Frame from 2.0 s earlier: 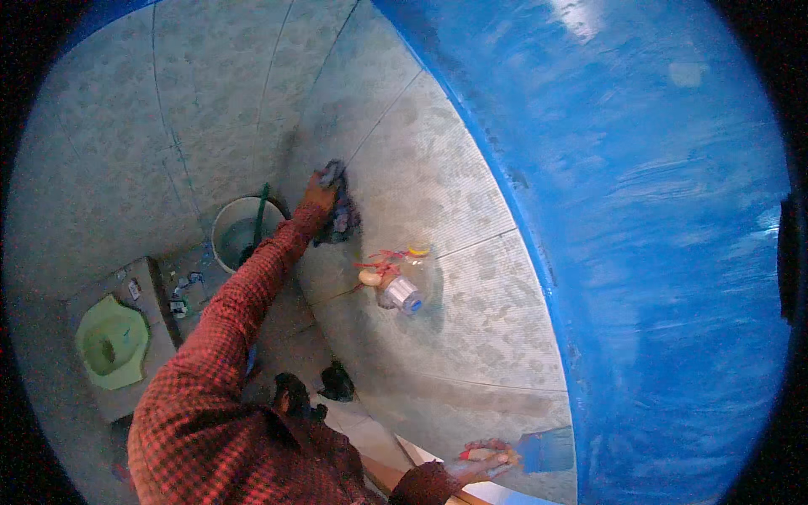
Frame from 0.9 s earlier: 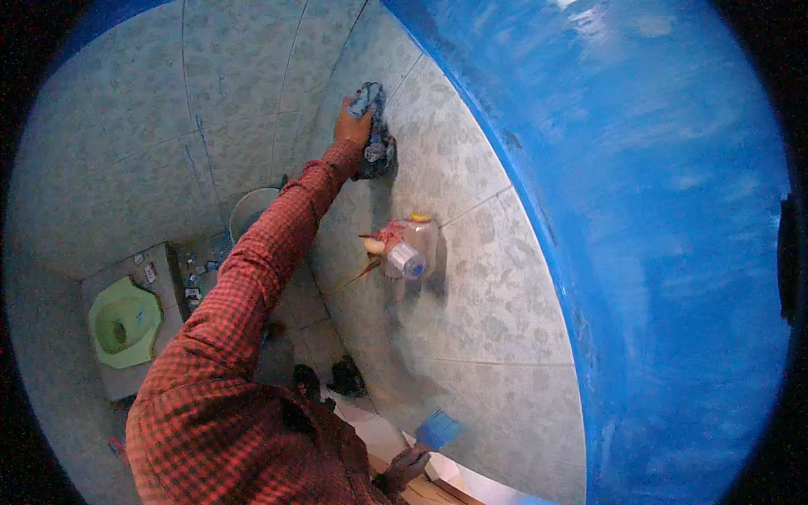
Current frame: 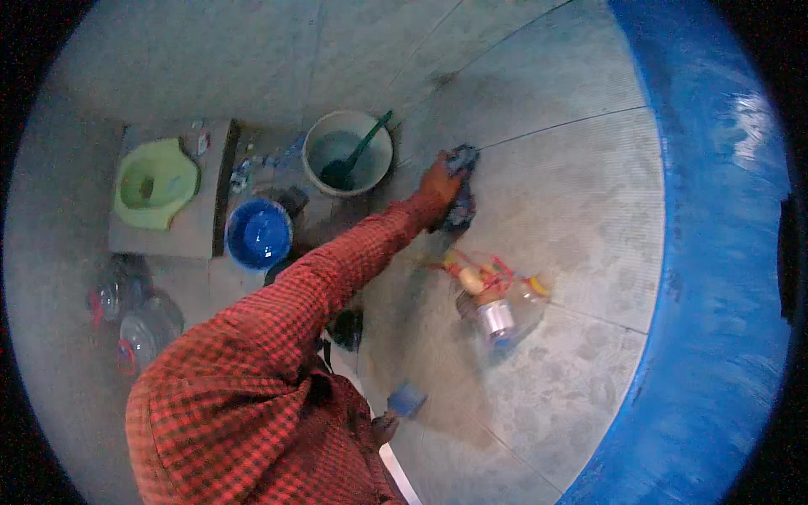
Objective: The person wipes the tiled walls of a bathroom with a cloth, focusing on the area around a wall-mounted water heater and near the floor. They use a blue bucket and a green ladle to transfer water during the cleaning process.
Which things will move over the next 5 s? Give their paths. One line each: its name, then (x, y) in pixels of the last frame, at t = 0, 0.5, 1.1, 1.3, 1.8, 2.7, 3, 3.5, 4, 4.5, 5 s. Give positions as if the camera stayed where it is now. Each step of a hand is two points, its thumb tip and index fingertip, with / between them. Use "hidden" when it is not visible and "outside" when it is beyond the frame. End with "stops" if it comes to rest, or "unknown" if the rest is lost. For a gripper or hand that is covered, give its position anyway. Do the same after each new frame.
blue-grey patterned cloth: (460, 187) (490, 184) (493, 190) (495, 182) (475, 162) (569, 95) (551, 46) (565, 47) (562, 25) (537, 148) (545, 143)
wide paintbrush with blue bristles: (401, 405) (395, 415) (387, 421) (384, 415) (352, 409) (363, 397) (356, 396) (342, 409) (352, 406) (361, 399) (349, 401)
left hand: (465, 173)/(453, 155) (490, 184)/(472, 150) (494, 186)/(481, 161) (498, 172)/(487, 149) (478, 152)/(465, 125) (569, 81)/(546, 46) (557, 23)/(533, 2) (571, 34)/(559, 7) (560, 23)/outside (529, 146)/(537, 105) (549, 131)/(557, 89)
right hand: (383, 418)/(392, 415) (379, 426)/(388, 423) (369, 430)/(379, 426) (361, 422)/(370, 420) (326, 407)/(335, 408) (335, 394)/(347, 399) (335, 387)/(346, 393) (327, 395)/(335, 401) (329, 393)/(335, 400) (343, 400)/(341, 400) (331, 400)/(330, 398)

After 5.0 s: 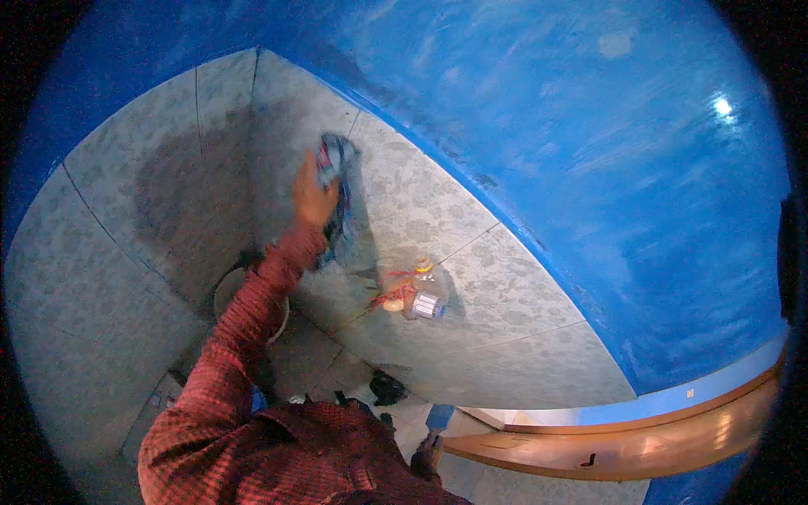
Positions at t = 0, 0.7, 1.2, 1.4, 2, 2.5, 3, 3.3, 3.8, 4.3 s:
blue-grey patterned cloth: (337, 189) (358, 176) (316, 146) (319, 210) (289, 182) (299, 329) (322, 324) (291, 327) (296, 368) (260, 405)
wide paintbrush with blue bristles: (438, 422) (434, 434) (430, 438) (419, 445) (423, 438) (387, 346) (290, 321) (261, 326) (260, 356) (225, 404)
left hand: (331, 179)/(308, 152) (364, 183)/(343, 150) (318, 148)/(290, 128) (320, 216)/(298, 194) (289, 188)/(266, 175) (301, 313)/(304, 308) (314, 330)/(327, 331) (274, 326)/(289, 324) (282, 377)/(272, 357) (256, 422)/(246, 408)
right hand: (430, 434)/(429, 434) (428, 446)/(423, 449) (424, 449)/(419, 451) (414, 453)/(413, 455) (412, 451)/(417, 452) (385, 374)/(385, 368) (310, 352)/(319, 334) (305, 343)/(307, 320) (296, 382)/(282, 341) (266, 406)/(249, 385)

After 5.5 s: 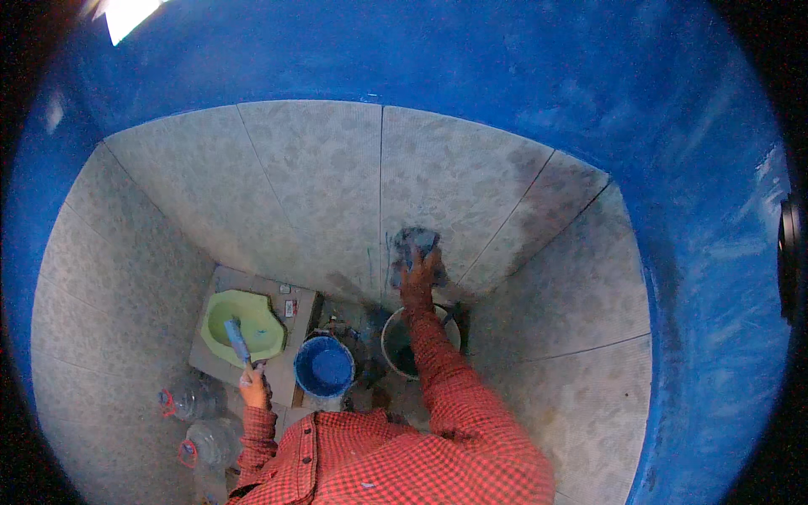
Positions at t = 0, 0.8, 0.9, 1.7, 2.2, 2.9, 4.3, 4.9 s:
blue-grey patterned cloth: (415, 252) (419, 262) (429, 236) (379, 262) (403, 263) (422, 234) (382, 267) (398, 266)
wide paintbrush with blue bristles: (240, 345) (207, 383) (204, 387) (205, 383) (208, 380) (225, 377) (260, 339) (246, 334)
left hand: (260, 364)/(261, 362) (230, 394)/(231, 391) (227, 397)/(229, 395) (229, 392)/(229, 389) (230, 392)/(231, 390) (244, 391)/(244, 389) (271, 345)/(271, 342) (260, 340)/(259, 338)
right hand: (405, 259)/(420, 244) (416, 260)/(431, 250) (432, 238)/(452, 229) (394, 247)/(401, 252) (403, 258)/(412, 256) (424, 221)/(463, 231) (385, 272)/(383, 258) (402, 260)/(416, 250)

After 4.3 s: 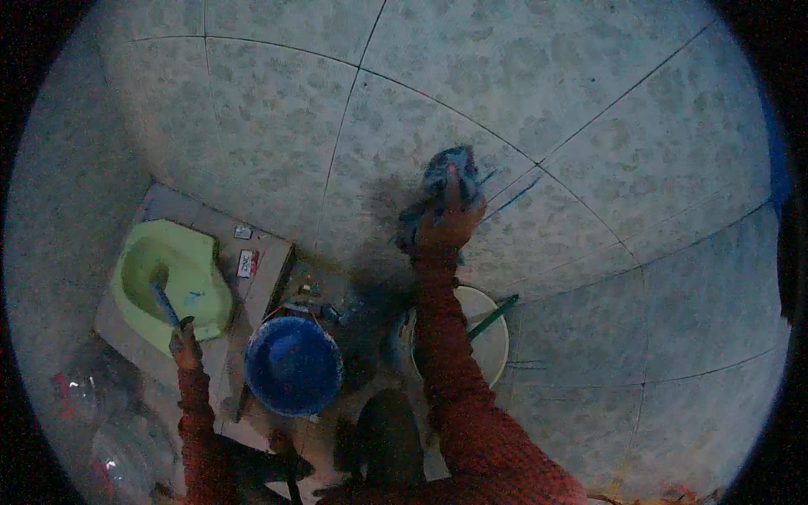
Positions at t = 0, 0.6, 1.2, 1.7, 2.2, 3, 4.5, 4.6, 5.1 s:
blue-grey patterned cloth: (442, 189) (476, 193) (460, 194) (423, 205) (466, 220) (450, 232) (447, 231) (437, 229) (426, 245)
wide paintbrush with blue bristles: (169, 309) (151, 298) (165, 278) (178, 264) (182, 263) (192, 263) (191, 280) stops
left hand: (187, 323)/(188, 317) (172, 311)/(172, 307) (186, 290)/(188, 285) (197, 280)/(199, 274) (201, 277)/(202, 270) (212, 279)/(213, 273) (214, 295)/(212, 287) stops
right hand: (440, 202)/(453, 169) (489, 181)/(534, 164) (467, 196)/(499, 176) (430, 210)/(447, 178) (483, 213)/(511, 194) (469, 221)/(493, 217) (468, 209)/(496, 194) (448, 221)/(468, 202) (433, 240)/(446, 220)

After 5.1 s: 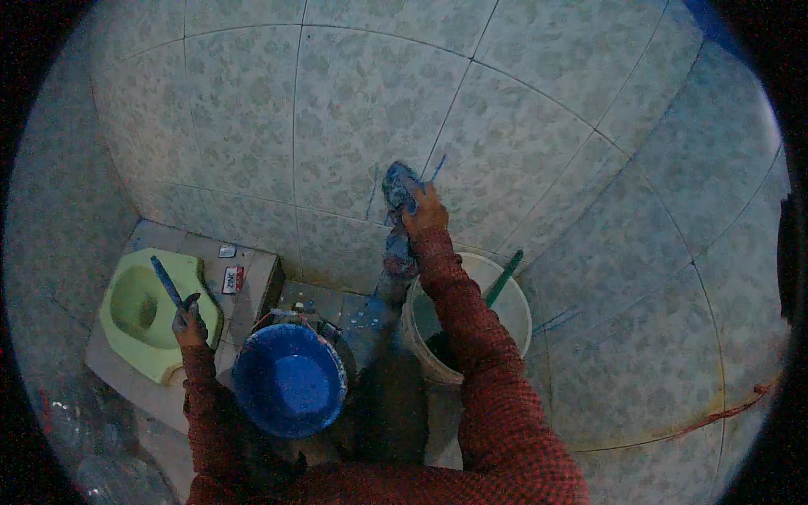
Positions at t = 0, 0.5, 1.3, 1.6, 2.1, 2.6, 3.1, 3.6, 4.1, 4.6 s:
blue-grey patterned cloth: (400, 211) (379, 225) (374, 210) (367, 225) (376, 201) (433, 192) (521, 173) (520, 182) (496, 170) (499, 175)
wide paintbrush with blue bristles: (169, 287) (173, 289) (169, 296) (169, 293) (182, 293) (292, 280) (370, 269) (400, 266) (385, 269) (389, 299)
left hand: (188, 305)/(194, 298) (195, 306)/(196, 302) (196, 314)/(195, 308) (192, 309)/(195, 304) (206, 311)/(207, 304) (334, 314)/(325, 299) (395, 324)/(390, 305) (411, 291)/(400, 297) (406, 312)/(399, 305) (410, 331)/(406, 326)
right hand: (406, 204)/(414, 180) (389, 223)/(386, 196) (380, 204)/(377, 178) (383, 223)/(370, 195) (383, 196)/(377, 167) (447, 165)/(460, 138) (539, 144)/(563, 133) (545, 154)/(567, 138) (517, 155)/(536, 131) (511, 158)/(529, 133)

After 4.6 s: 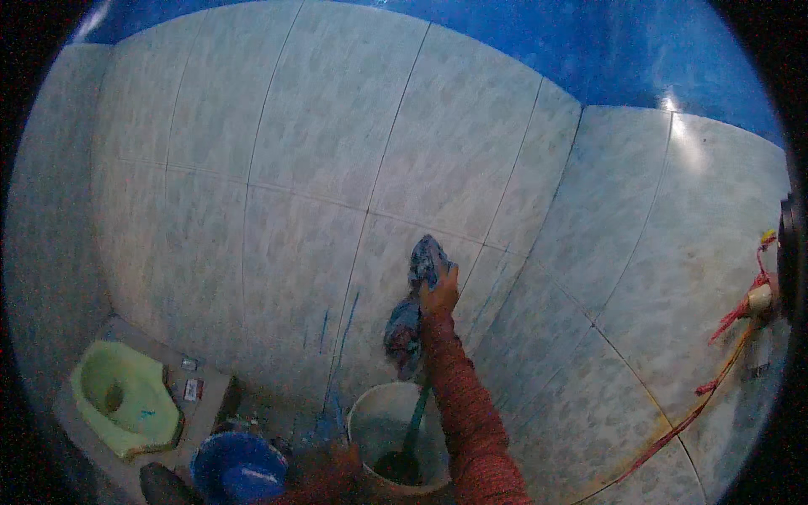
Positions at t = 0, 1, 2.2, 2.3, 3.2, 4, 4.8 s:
blue-grey patterned cloth: (415, 300) (355, 339) (350, 343) (343, 357) (349, 346) (355, 333) (347, 361)
wide paintbrush with blue bristles: (337, 417) (202, 438) (113, 410) (112, 410) (98, 425) stops
left hand: (359, 444)/(355, 440) (235, 463)/(234, 454) (131, 421)/(125, 408) (132, 421)/(124, 409) (115, 430)/(112, 423) (116, 437)/(111, 428) (116, 437)/(111, 429)
right hand: (424, 284)/(438, 260) (358, 335)/(361, 310) (358, 340)/(361, 315) (354, 356)/(350, 333) (348, 339)/(356, 314) (358, 331)/(363, 307) (351, 362)/(350, 340)

